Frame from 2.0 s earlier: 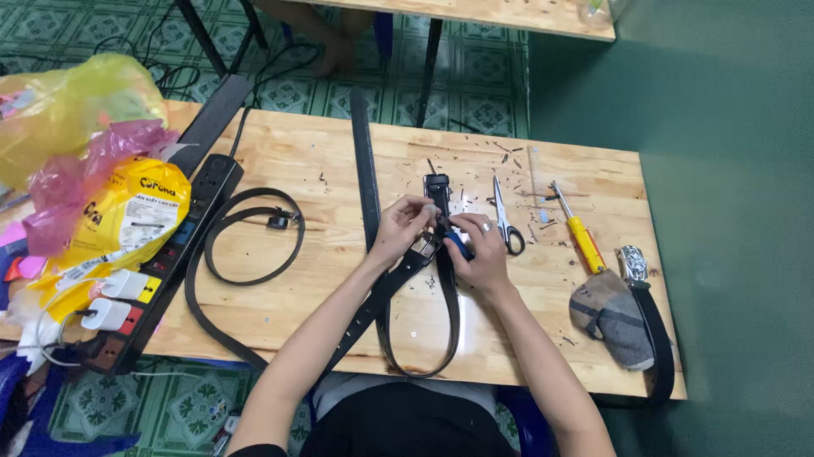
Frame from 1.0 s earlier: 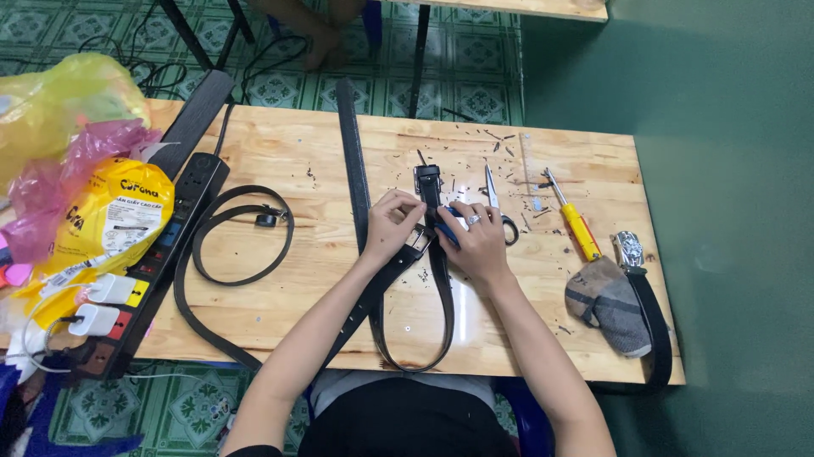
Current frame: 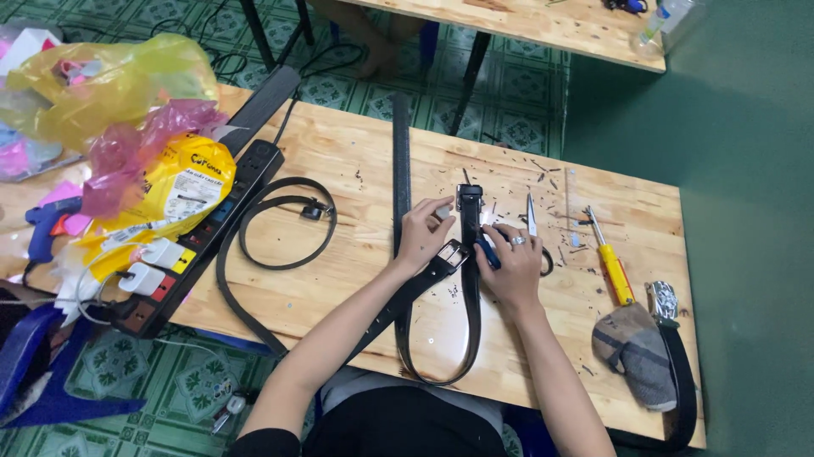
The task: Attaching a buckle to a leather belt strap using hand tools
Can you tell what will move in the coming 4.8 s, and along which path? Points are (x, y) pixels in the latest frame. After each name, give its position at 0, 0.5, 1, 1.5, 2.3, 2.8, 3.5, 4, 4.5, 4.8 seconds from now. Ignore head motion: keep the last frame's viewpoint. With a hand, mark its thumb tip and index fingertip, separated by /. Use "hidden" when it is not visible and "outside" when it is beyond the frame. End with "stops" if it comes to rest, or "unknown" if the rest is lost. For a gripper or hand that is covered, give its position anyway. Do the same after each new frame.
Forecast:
small grey piece: (444, 211) (451, 211) (463, 215) (468, 219) (465, 224) (461, 223) (460, 222) (456, 219) (467, 229) (462, 227)
left hand: (452, 218)/(455, 197) (461, 217)/(454, 201) (462, 221)/(460, 197) (467, 226)/(470, 211) (469, 231)/(463, 214) (466, 232)/(458, 213) (466, 229)/(461, 210) (463, 226)/(464, 206) (470, 231)/(478, 224) (468, 227)/(475, 223)
right hand: (478, 243)/(483, 226) (472, 249)/(476, 231) (478, 247)/(484, 234) (485, 240)/(492, 225) (481, 243)/(486, 228) (479, 246)/(481, 228) (477, 245)/(475, 229) (483, 244)/(496, 218) (485, 240)/(495, 226) (480, 240)/(485, 250)

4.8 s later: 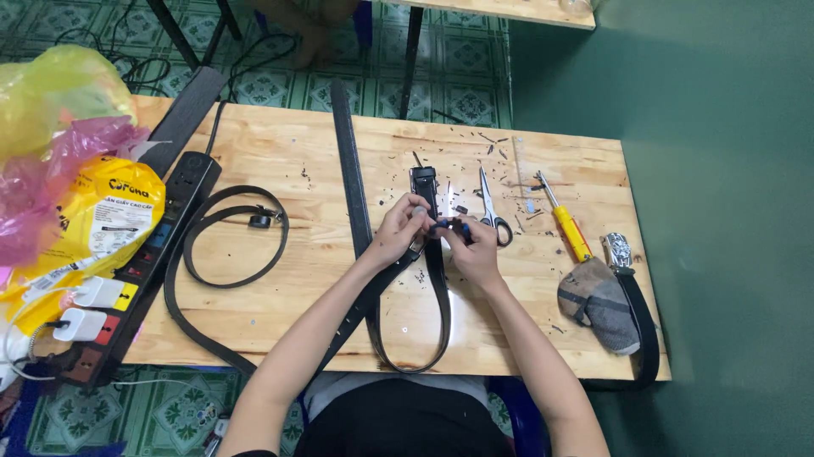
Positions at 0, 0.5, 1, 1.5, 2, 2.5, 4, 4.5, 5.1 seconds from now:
blue-handled cutting pliers: (455, 227) (451, 230) (465, 210) (449, 224) (445, 226) (442, 230) (446, 231) (446, 230) (455, 222)
left hand: (424, 212)/(431, 206) (421, 207)/(427, 197) (428, 211)/(432, 199) (419, 205)/(417, 193) (424, 210)/(424, 197) (422, 210)/(427, 200) (425, 213)/(429, 204) (424, 212)/(431, 208) (424, 208)/(424, 199)
right hand: (437, 223)/(443, 232) (428, 233)/(428, 228) (434, 224)/(466, 220) (441, 250)/(458, 213) (443, 237)/(445, 197) (435, 232)/(443, 202) (439, 231)/(446, 211) (440, 231)/(445, 206) (453, 226)/(464, 227)

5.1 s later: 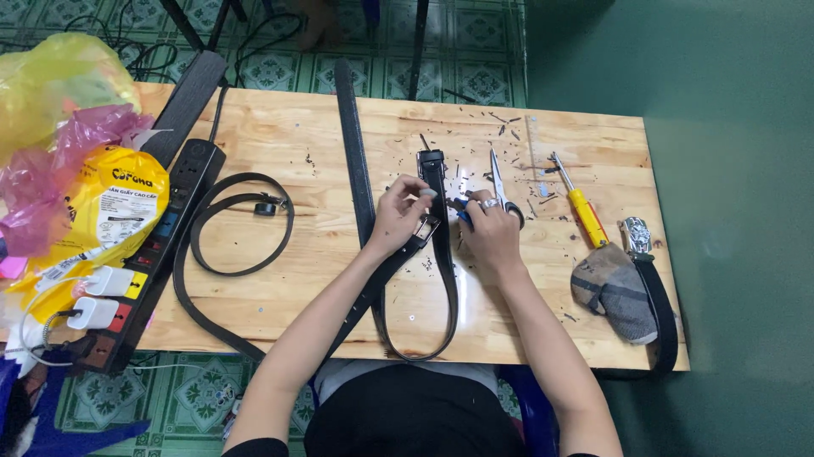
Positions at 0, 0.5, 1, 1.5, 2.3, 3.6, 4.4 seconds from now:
blue-handled cutting pliers: (462, 209) (474, 214) (468, 200) (458, 194) (461, 188) (444, 213) (444, 214)
left hand: (429, 195)/(429, 186) (424, 197)/(431, 189) (446, 217)/(446, 192) (440, 207)/(422, 203) (435, 200)/(431, 197) (425, 195)/(427, 181) (425, 199)/(428, 186)
right hand: (460, 213)/(471, 214) (454, 206)/(473, 226) (466, 202)/(461, 221) (458, 194)/(454, 212) (475, 199)/(445, 227) (439, 224)/(449, 214) (438, 227)/(445, 213)

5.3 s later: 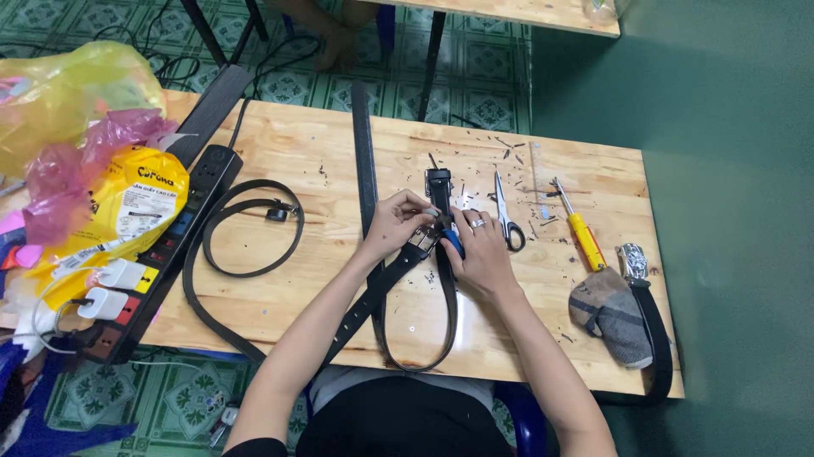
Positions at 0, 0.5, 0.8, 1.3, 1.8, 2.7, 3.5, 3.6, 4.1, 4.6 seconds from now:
blue-handled cutting pliers: (449, 232) (452, 235) (454, 233) (452, 233) (452, 227) (482, 223) (483, 217) (484, 216) (491, 218) (485, 225)
small grey piece: (431, 211) (430, 212) (431, 210) (427, 211) (426, 208) (410, 192) (430, 203) stops
left hand: (433, 216)/(432, 202) (432, 214)/(432, 205) (434, 213)/(431, 203) (436, 219)/(430, 202) (432, 213)/(431, 197) (417, 199)/(407, 181) (432, 208)/(431, 194) stops
right hand: (442, 240)/(451, 208) (443, 239)/(452, 212) (446, 238)/(453, 213) (442, 237)/(453, 216) (444, 236)/(458, 231) (462, 227)/(476, 239) (470, 218)/(478, 203) (473, 214)/(476, 214) (465, 221)/(476, 225) (467, 222)/(472, 217)

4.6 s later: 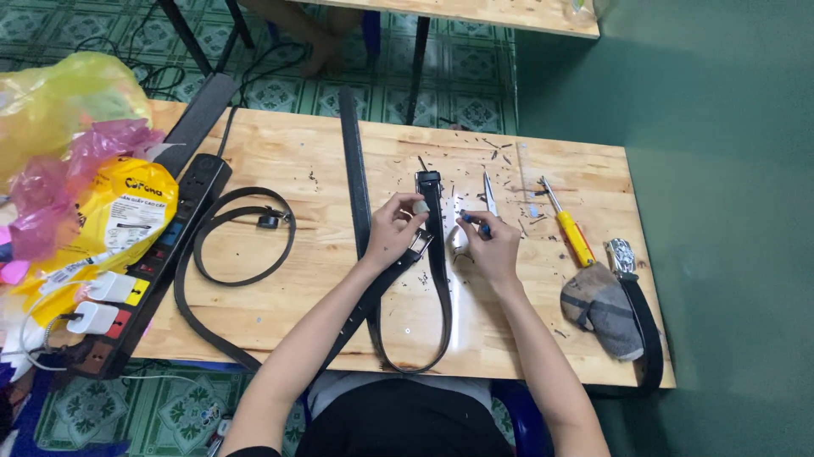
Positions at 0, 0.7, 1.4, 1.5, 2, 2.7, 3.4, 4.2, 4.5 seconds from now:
blue-handled cutting pliers: (477, 223) (478, 225) (453, 225) (452, 228) stops
left hand: (427, 214)/(421, 198) (420, 214)/(417, 197) (412, 202)/(411, 191) (413, 201)/(413, 189) (424, 208)/(426, 198) stops
right hand: (459, 221)/(464, 217) (472, 222)/(482, 237) (444, 232)/(458, 230) (441, 237)/(455, 231) (437, 239)/(451, 231) (438, 238)/(454, 238) (440, 239)/(453, 214) (440, 239)/(454, 222) (438, 239)/(454, 237)

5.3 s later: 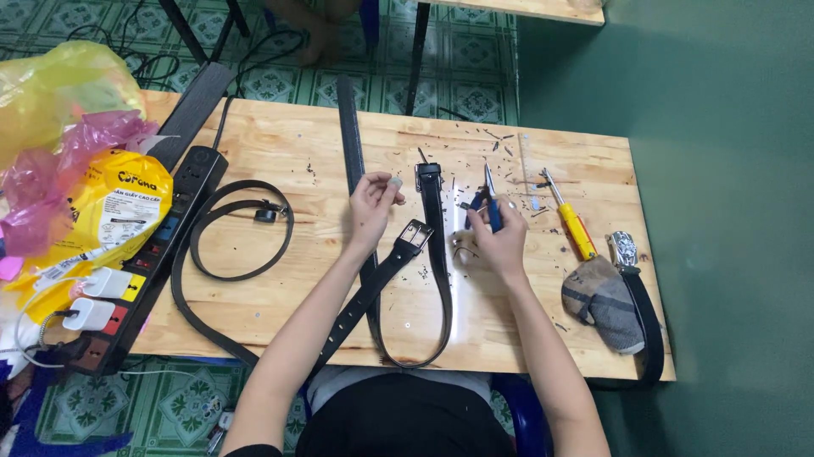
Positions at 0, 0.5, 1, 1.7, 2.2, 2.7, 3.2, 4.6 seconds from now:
blue-handled cutting pliers: (487, 206) (489, 207) (480, 215) (475, 221) (471, 205) (467, 221) (454, 226) (450, 225)
small grey piece: (396, 182) (396, 185) (402, 186) (420, 198) (413, 192) (413, 202) (420, 205) (427, 215)
left hand: (394, 184)/(389, 177) (396, 186)/(383, 169) (403, 190)/(391, 170) (420, 202)/(416, 186) (414, 199)/(414, 179) (416, 205)/(415, 190) (424, 210)/(421, 193) (435, 216)/(436, 206)
right hand: (470, 211)/(486, 221) (462, 213)/(484, 216) (457, 215)/(478, 226) (466, 214)/(478, 235) (461, 224)/(461, 211) (452, 229)/(463, 227) (440, 231)/(457, 225) (441, 230)/(454, 221)

